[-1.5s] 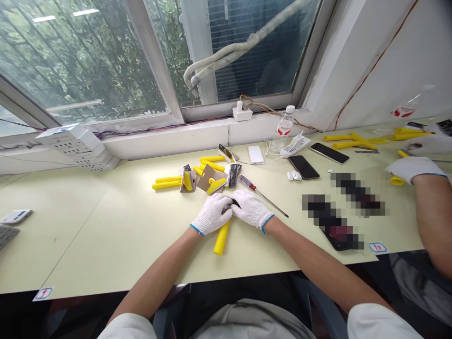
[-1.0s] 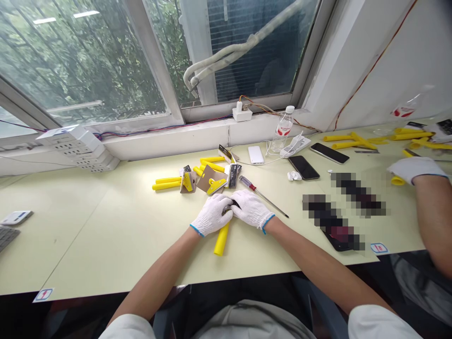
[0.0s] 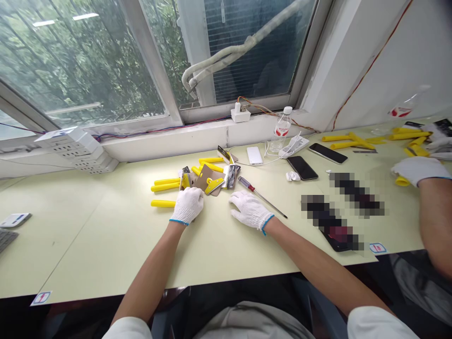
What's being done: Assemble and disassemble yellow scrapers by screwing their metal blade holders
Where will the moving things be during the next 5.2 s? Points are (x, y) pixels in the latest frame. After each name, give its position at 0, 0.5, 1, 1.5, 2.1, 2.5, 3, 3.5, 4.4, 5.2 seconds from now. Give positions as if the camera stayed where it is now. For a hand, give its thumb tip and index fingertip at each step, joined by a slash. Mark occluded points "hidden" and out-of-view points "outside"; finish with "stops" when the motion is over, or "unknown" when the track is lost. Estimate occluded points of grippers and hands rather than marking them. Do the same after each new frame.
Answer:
yellow scraper with bare blade: (213, 186) (213, 186) (217, 186) (227, 200) (228, 193) (228, 192) (232, 201) (219, 222) (221, 221) (218, 210)
brown cardboard card with hole: (209, 180) (207, 177) (215, 179) (225, 193) (219, 187) (218, 192) (203, 190) (218, 184) (257, 168) (257, 168)
left hand: (199, 197)/(201, 200) (205, 196)/(202, 185) (210, 196)/(212, 183) (220, 205)/(225, 191) (208, 198)/(210, 182) (205, 199)/(212, 184) (198, 194)/(202, 182) (212, 195)/(207, 178) (226, 211)/(228, 200) (226, 215)/(237, 219)
right hand: (233, 211)/(232, 204) (234, 211)/(232, 205) (234, 201)/(232, 192) (233, 204)/(229, 196) (238, 196)/(234, 193) (241, 192)/(240, 192) (249, 188)/(248, 192) (233, 207)/(232, 203) (247, 181)/(249, 180) (255, 177)/(251, 177)

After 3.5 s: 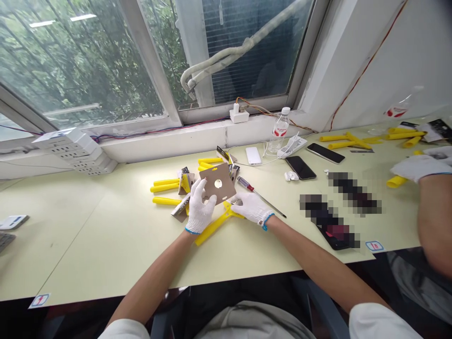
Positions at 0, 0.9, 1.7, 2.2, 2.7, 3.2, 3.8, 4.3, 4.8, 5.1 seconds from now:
yellow scraper with bare blade: (218, 222) (220, 221) (217, 210) (226, 215) (225, 216) (225, 216) (223, 214) stops
brown cardboard card with hole: (218, 184) (256, 168) stops
screwdriver with clear and red handle: (260, 196) (254, 191) (260, 190) (269, 194) (269, 194) (264, 194) (244, 186) (239, 191) (241, 185) (242, 186)
left hand: (211, 195)/(206, 179) (226, 211)/(227, 200) (225, 215)/(237, 219) (233, 223)/(243, 226) (233, 223)/(242, 226) (234, 223)/(242, 225) (234, 219)/(241, 220) stops
right hand: (232, 207)/(231, 203) (246, 181)/(248, 180) (254, 177)/(250, 177) (289, 163)/(275, 176) (294, 165)/(278, 181) (286, 167)/(273, 181) (242, 154)/(243, 163) (231, 166)/(239, 174) (234, 155)/(239, 161) (230, 161)/(242, 168)

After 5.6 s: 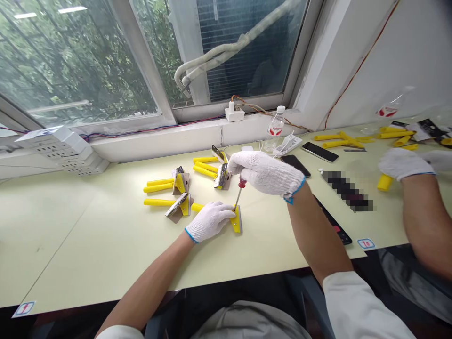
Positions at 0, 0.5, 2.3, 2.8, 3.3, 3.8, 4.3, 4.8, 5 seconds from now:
screwdriver with clear and red handle: (241, 187) (236, 188) (209, 192) (213, 188) (218, 188) (238, 166) (232, 182) (238, 181) (239, 182)
right hand: (234, 152)/(234, 157) (239, 147)/(245, 167) unknown

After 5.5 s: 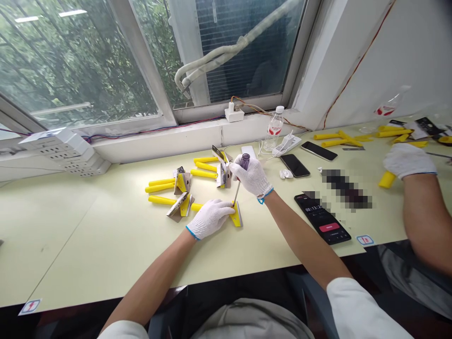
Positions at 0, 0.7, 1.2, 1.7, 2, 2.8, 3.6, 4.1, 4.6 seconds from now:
right hand: (230, 164)/(236, 172) (221, 162)/(232, 162) (222, 163)/(232, 162) (220, 165)/(229, 163) (219, 167)/(228, 164) (222, 168)/(229, 164) (225, 163)/(231, 159) (227, 165)/(233, 161) (227, 164)/(232, 165)

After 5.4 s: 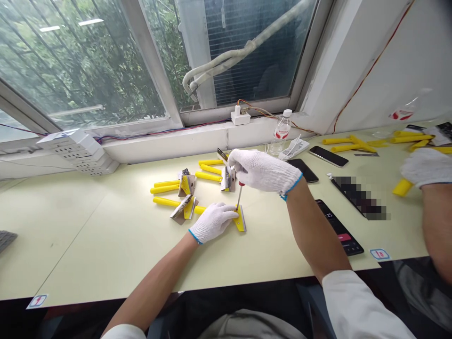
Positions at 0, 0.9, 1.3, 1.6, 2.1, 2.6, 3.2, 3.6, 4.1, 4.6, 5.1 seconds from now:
screwdriver with clear and red handle: (241, 186) (239, 187) (244, 187) (240, 191) (235, 194) (240, 191) (240, 196) (240, 200) (238, 194) stops
right hand: (231, 174)/(234, 166) (227, 175)/(232, 166) (235, 169)/(237, 164) (227, 175)/(232, 171) (221, 182)/(227, 177) (223, 179)/(235, 175) (233, 183)/(239, 181) (231, 183)/(232, 183) (234, 190)/(230, 191) (231, 195)/(231, 192) (229, 196)/(234, 186)

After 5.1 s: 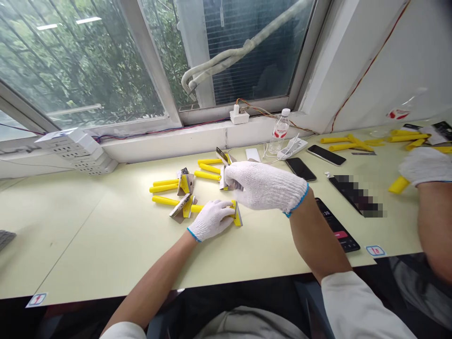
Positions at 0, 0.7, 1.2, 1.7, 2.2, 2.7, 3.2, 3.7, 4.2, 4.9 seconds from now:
right hand: (227, 194)/(232, 184) (226, 185)/(230, 178) (225, 184)/(229, 176) (224, 185)/(228, 177) (225, 188)/(228, 180) (232, 188)/(231, 185) (232, 186)/(227, 181) (226, 185)/(223, 185) (234, 186)/(224, 192) (234, 185)/(231, 185)

